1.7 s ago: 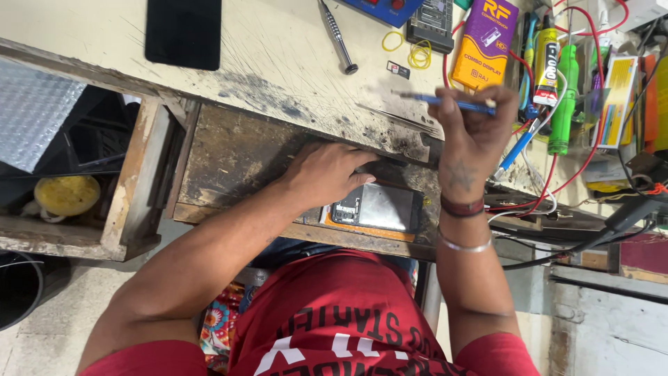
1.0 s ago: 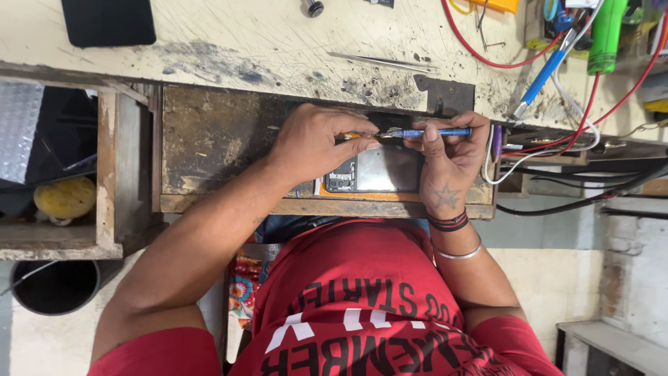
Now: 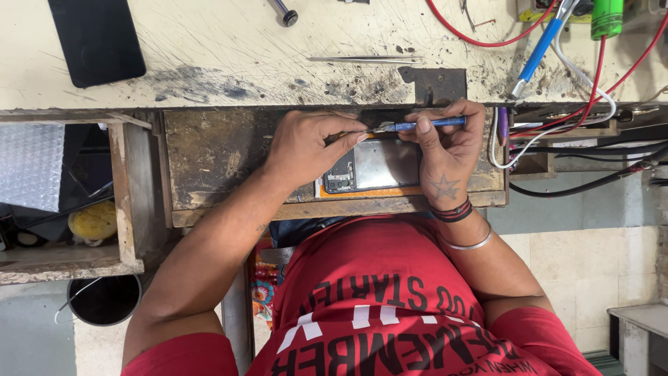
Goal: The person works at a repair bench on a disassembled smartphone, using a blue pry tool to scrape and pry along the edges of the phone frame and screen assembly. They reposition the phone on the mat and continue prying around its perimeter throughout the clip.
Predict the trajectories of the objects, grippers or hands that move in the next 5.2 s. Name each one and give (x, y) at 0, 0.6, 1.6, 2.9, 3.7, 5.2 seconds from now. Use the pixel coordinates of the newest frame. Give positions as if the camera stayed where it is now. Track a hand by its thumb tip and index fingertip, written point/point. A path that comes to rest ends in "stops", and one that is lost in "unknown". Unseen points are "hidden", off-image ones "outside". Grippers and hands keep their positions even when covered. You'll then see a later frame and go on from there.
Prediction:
blue pry tool: (420, 124) (419, 126) (448, 137) (383, 180) (386, 159) (417, 135)
left hand: (362, 137)/(361, 125) (361, 137)/(362, 125) (361, 134)/(363, 123) (363, 147)/(363, 138) (359, 148)/(362, 139) (364, 158)/(367, 149)
right hand: (422, 119)/(447, 112) (418, 121)/(443, 114) (437, 132)/(475, 122) (372, 187)/(394, 160) (380, 148)/(404, 133) (420, 120)/(445, 116)

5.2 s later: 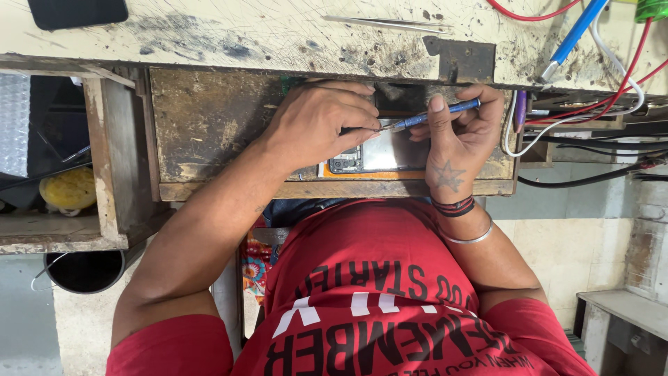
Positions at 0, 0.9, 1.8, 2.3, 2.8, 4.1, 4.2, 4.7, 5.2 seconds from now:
blue pry tool: (430, 115) (433, 116) (389, 163) hidden hidden hidden hidden hidden (402, 152)
disassembled smartphone frame: (384, 146) (385, 145) (386, 143) (387, 142) (387, 140) (390, 133) (387, 134) (386, 133) (380, 141)
right hand: (436, 98)/(462, 96) (442, 101)/(469, 98) (380, 166)/(413, 144) (370, 181)/(366, 177) (365, 177)/(366, 160) (349, 175)/(350, 143) (347, 174)/(346, 148) (347, 175)/(343, 150) (381, 159)/(405, 134)

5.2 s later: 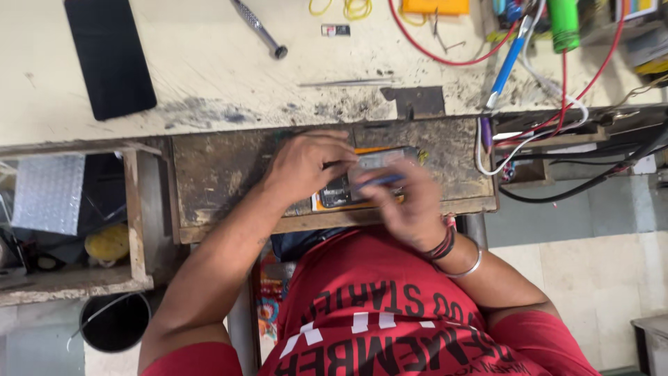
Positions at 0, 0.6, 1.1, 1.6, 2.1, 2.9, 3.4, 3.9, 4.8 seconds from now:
blue pry tool: (382, 181) (410, 155) (406, 156) (403, 156) (407, 156) (465, 166) (465, 173) (467, 161) (460, 152)
right hand: (366, 189)/(380, 165) (394, 158)/(435, 132) (392, 160)/(430, 135) (389, 160)/(427, 137) (392, 159)/(431, 137) (447, 163)/(497, 149) (449, 166)/(497, 155) (451, 157)/(498, 144) (439, 149)/(486, 134)

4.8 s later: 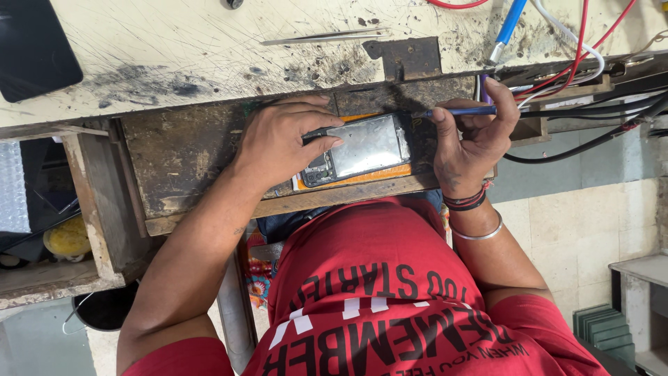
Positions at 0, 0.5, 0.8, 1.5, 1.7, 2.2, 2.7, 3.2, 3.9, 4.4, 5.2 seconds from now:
right hand: (433, 108)/(488, 89) (434, 111)/(487, 93) (431, 114)/(483, 95) (443, 106)/(492, 86) stops

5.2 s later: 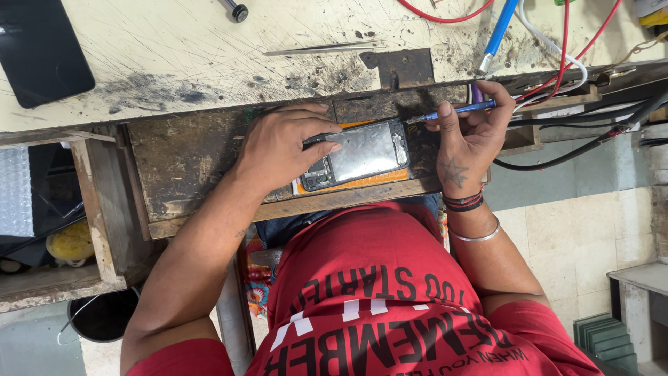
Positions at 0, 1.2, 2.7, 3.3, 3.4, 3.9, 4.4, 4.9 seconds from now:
blue pry tool: (451, 112) (451, 107) (450, 109) (448, 113) (447, 114) (439, 115) (409, 109) (376, 110)
disassembled smartphone frame: (354, 154) (354, 150) (351, 151) (351, 151) (349, 151) (353, 149) (347, 148) (331, 150)
left hand: (338, 150)/(336, 130) (336, 141)/(336, 126) (331, 141)/(332, 127) (331, 141)/(332, 127) (331, 141)/(332, 127) (330, 135)/(332, 120) (335, 140)/(338, 111) (325, 125)/(325, 114)
right hand: (442, 103)/(479, 85) (442, 98)/(480, 79) (439, 101)/(478, 82) (436, 106)/(476, 88) (436, 109)/(474, 93) (424, 113)/(460, 91) (393, 114)/(422, 82) (365, 117)/(387, 82)

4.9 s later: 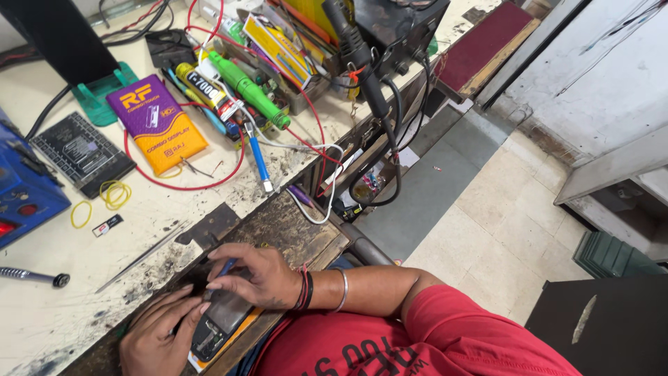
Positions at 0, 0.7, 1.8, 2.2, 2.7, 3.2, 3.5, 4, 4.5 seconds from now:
blue pry tool: (221, 275) (228, 270) (228, 273) (227, 274) (228, 280) (228, 284) (271, 250) (311, 242) (308, 250)
disassembled smartphone frame: (219, 319) (221, 316) (223, 317) (222, 318) (221, 318) (226, 321) (235, 302) (239, 297) (239, 297)
left hand: (202, 304)/(197, 296) (206, 303)/(201, 295) (208, 304)/(201, 295) (206, 304)/(201, 296) (204, 302)/(200, 294) (217, 305)/(203, 290) (225, 305)/(202, 278) (233, 306)/(214, 286) (233, 307)/(215, 289)
right hand: (217, 284)/(215, 253) (224, 282)/(221, 252) (223, 285)/(221, 254) (223, 285)/(221, 254) (221, 295)/(220, 269) (226, 290)/(226, 269) (274, 249)/(277, 220) (310, 244)/(321, 220) (307, 252)/(316, 229)

